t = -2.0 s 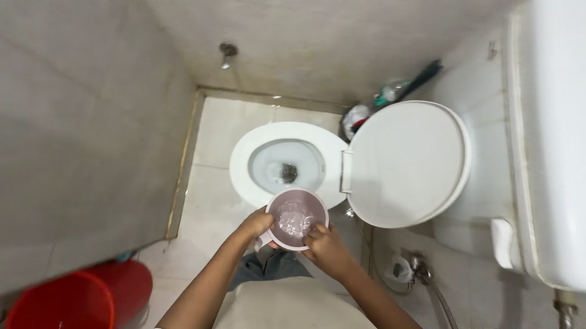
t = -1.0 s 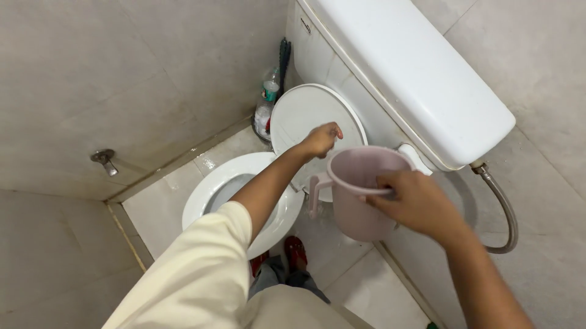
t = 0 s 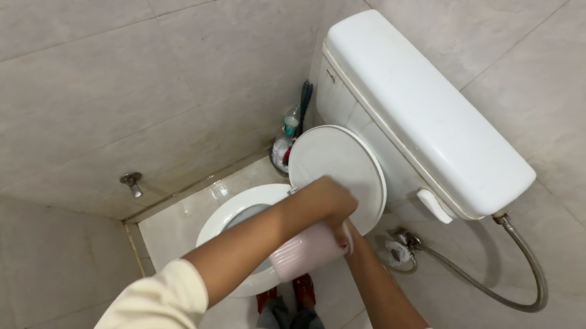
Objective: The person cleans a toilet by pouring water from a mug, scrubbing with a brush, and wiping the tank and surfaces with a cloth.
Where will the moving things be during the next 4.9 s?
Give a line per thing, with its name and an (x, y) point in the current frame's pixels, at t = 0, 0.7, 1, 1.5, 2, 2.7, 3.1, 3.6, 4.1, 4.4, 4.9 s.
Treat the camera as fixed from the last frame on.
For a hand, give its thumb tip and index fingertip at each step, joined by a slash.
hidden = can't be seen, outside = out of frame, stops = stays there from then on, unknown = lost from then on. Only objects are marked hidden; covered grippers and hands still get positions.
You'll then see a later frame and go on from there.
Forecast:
pink ribbed plastic mug: (309, 250) (295, 213) (304, 237) (299, 208) (304, 190) (307, 196) (308, 205) (301, 237) (250, 308) outside outside
left hand: (340, 250)/(336, 213) (319, 219)/(310, 191) (339, 227)/(332, 193) (297, 169)/(283, 182) (288, 171)/(283, 187) (269, 178)/(286, 189) (263, 192)/(283, 198) (252, 238)/(273, 234) outside/(224, 311) outside outside
right hand: (323, 198)/(313, 203) (340, 176)/(331, 177) (313, 183)/(306, 185) (348, 159)/(344, 162) (342, 124)/(326, 129) (336, 178)/(337, 169) (331, 182)/(331, 169) (321, 219)/(316, 201) (252, 284)/(246, 268) outside outside

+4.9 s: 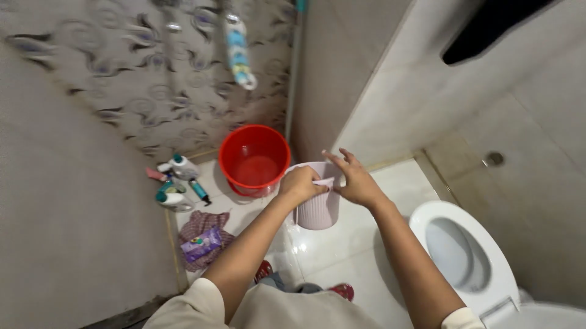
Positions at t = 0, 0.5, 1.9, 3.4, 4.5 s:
pink ribbed plastic mug: (317, 198) (198, 142) (153, 41) (182, 40) (182, 40)
left hand: (326, 190)/(317, 187) (200, 129)/(195, 134) (170, 30)/(172, 27) (141, 124)/(113, 105) (139, 153)/(103, 137)
right hand: (332, 188)/(325, 152) (214, 164)/(210, 141) (186, 10)/outside (147, 116)/(114, 99) (145, 147)/(109, 130)

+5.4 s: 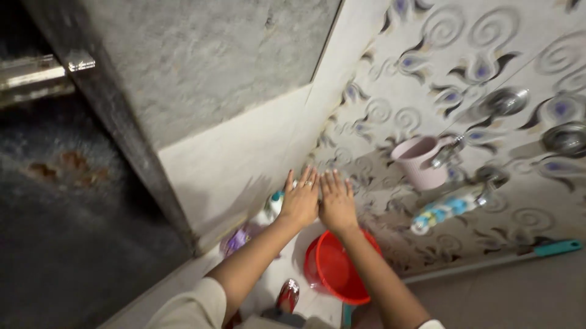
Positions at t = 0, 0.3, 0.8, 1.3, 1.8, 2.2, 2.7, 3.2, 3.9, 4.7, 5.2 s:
pink checked cloth: (247, 238) (247, 238) (247, 238) (247, 238) (247, 238) (252, 240) (263, 217) (282, 227) (274, 210) (247, 205) (265, 210)
purple refill pouch: (236, 241) (236, 241) (236, 241) (236, 241) (236, 241) (239, 242) (227, 274) stops
left hand: (314, 203)/(316, 174) (299, 217)/(299, 192) (281, 235)/(281, 216) (262, 252)/(262, 237) (249, 262)/(248, 247) (253, 257)/(252, 245) (252, 226)/(251, 210) (282, 208)/(279, 196) (291, 164)/(296, 176) (227, 157)/(238, 154) (170, 215)/(183, 222)
right hand: (322, 203)/(323, 175) (309, 219)/(305, 193) (299, 236)/(287, 218) (282, 254)/(275, 244) (268, 260)/(268, 253) (267, 248)/(268, 242) (271, 219)/(262, 214) (302, 204)/(293, 195) (311, 188)/(322, 192) (328, 203)/(327, 199) (347, 160)/(343, 145)

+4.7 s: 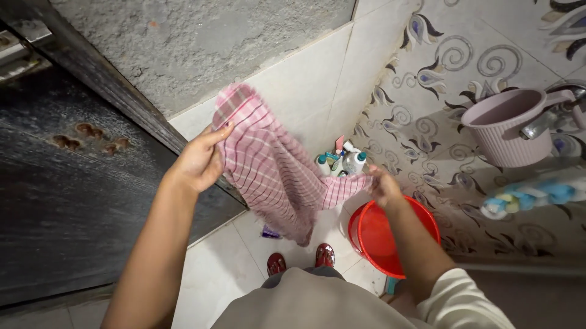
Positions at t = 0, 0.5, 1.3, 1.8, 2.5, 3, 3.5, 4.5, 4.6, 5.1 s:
pink checked cloth: (275, 169) (292, 176) (283, 180) (274, 178) (308, 179) (301, 193) (298, 181) (321, 134) (320, 135) (290, 177)
left hand: (230, 125)/(247, 120) (197, 176)/(211, 183) (149, 187)/(149, 179) (114, 196)/(111, 193) (278, 179)/(272, 172) (301, 172)/(299, 164) (259, 155)/(262, 150) (240, 124)/(216, 85) (271, 151)/(237, 86) (267, 152)/(256, 103)
right hand: (371, 170)/(370, 166) (390, 123)/(387, 104) (412, 119)/(402, 101) (413, 100)/(407, 96) (343, 142)/(346, 143) (336, 159)/(329, 152) (360, 162)/(363, 152) (445, 79)/(463, 87) (444, 72)/(454, 77) (349, 189)/(338, 173)

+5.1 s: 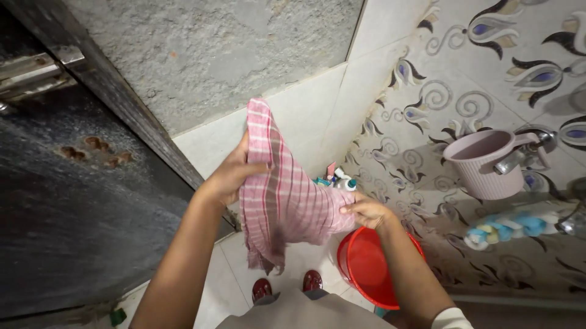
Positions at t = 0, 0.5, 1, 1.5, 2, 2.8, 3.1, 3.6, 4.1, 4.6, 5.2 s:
pink checked cloth: (286, 196) (318, 187) (325, 175) (302, 203) (298, 194) (308, 193) (315, 187) (326, 174) (284, 202) (305, 211) (307, 206)
left hand: (266, 171)/(259, 125) (256, 179)/(233, 156) (289, 189)/(285, 172) (266, 187)/(268, 167) (263, 173)/(269, 170) (268, 187)/(268, 162) (276, 167)/(278, 157) (289, 157)/(284, 147) (307, 176)/(310, 168) (303, 196)/(310, 193) (291, 200)/(300, 202)
right hand: (341, 211)/(331, 196) (343, 184)/(333, 162) (353, 165)/(339, 151) (369, 179)/(366, 184) (367, 173)/(361, 166) (371, 187)/(371, 169) (384, 173)/(390, 169) (372, 154)/(379, 154) (337, 210)/(326, 211) (386, 178)/(346, 174) (396, 202)/(359, 193)

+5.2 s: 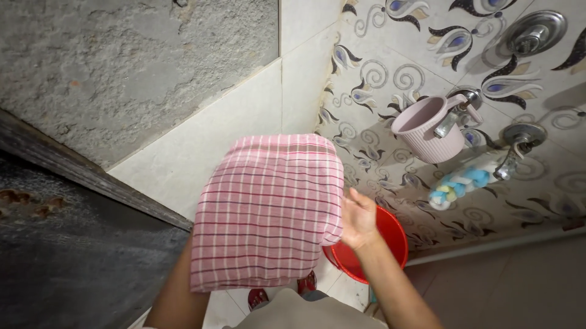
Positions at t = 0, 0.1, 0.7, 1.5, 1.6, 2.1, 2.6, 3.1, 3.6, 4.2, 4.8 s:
pink checked cloth: (272, 210) (279, 216) (364, 176) (367, 273) (375, 293) outside outside hidden hidden hidden hidden
left hand: (257, 207)/(268, 206) (259, 208)/(270, 208) (316, 165)/(348, 170) (350, 243)/(377, 256) (351, 268)/(383, 288) outside outside unknown
right hand: (352, 188)/(318, 186) (360, 194)/(328, 182) (378, 189)/(365, 154) (408, 270)/(420, 251) (421, 303)/(472, 295) outside unknown

